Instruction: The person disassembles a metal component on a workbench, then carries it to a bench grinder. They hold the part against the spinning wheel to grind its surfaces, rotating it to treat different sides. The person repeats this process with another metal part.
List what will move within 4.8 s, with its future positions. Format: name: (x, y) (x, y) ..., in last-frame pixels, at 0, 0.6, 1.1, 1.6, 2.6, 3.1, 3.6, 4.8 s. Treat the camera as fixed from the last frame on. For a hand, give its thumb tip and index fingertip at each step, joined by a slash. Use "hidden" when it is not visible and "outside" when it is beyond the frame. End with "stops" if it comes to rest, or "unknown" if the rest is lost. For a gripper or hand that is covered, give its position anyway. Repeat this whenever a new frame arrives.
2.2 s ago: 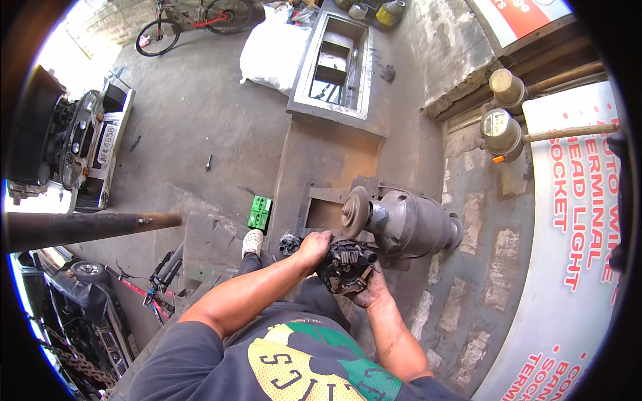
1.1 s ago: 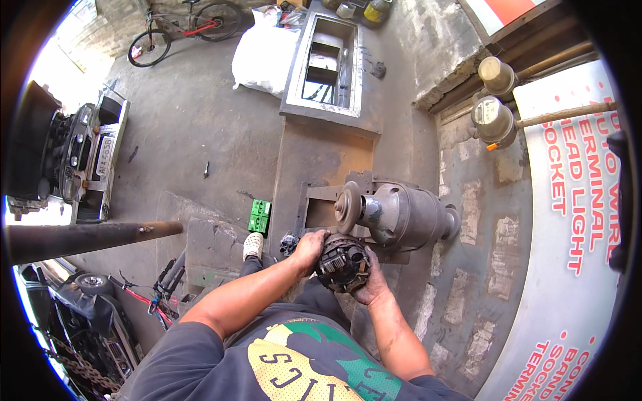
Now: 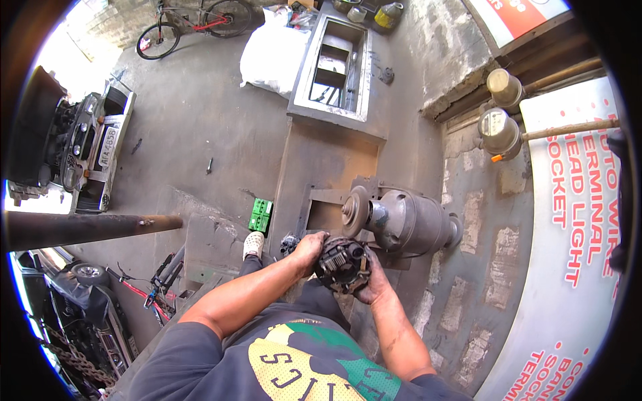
left hand: (327, 233)/(338, 241) (321, 239)/(333, 245) (316, 243)/(330, 248) (329, 237)/(337, 245) (327, 239)/(337, 248) (324, 240)/(336, 247) (323, 240)/(335, 247) (333, 241)/(344, 247)

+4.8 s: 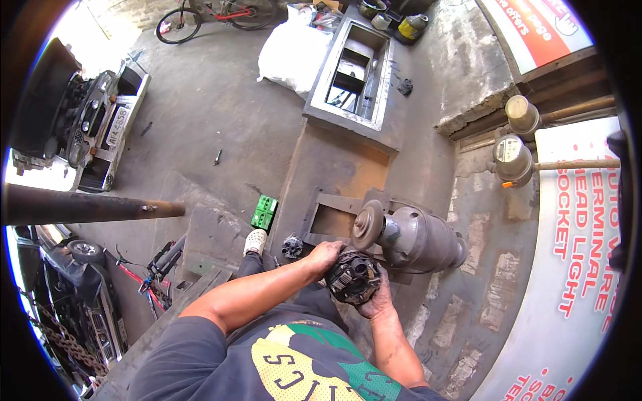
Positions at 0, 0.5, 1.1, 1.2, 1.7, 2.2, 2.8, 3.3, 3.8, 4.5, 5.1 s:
left hand: (341, 244)/(351, 251) (332, 248)/(341, 253) (332, 242)/(343, 250) (333, 242)/(344, 250) (331, 243)/(343, 249) (331, 243)/(342, 250) (332, 250)/(342, 255) (337, 243)/(350, 250) (330, 245)/(342, 249) stops

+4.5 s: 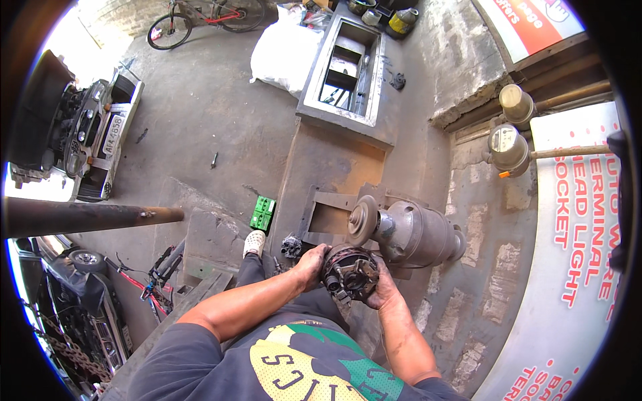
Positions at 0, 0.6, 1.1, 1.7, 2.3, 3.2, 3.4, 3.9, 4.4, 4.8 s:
right hand: (372, 251)/(350, 254) (371, 250)/(351, 254) (378, 261)/(354, 258) (373, 255)/(350, 256) (373, 253)/(350, 255) (374, 256)/(351, 256) (374, 255)/(352, 256) (370, 252)/(349, 255) (380, 262)/(355, 263) (375, 254)/(350, 255)

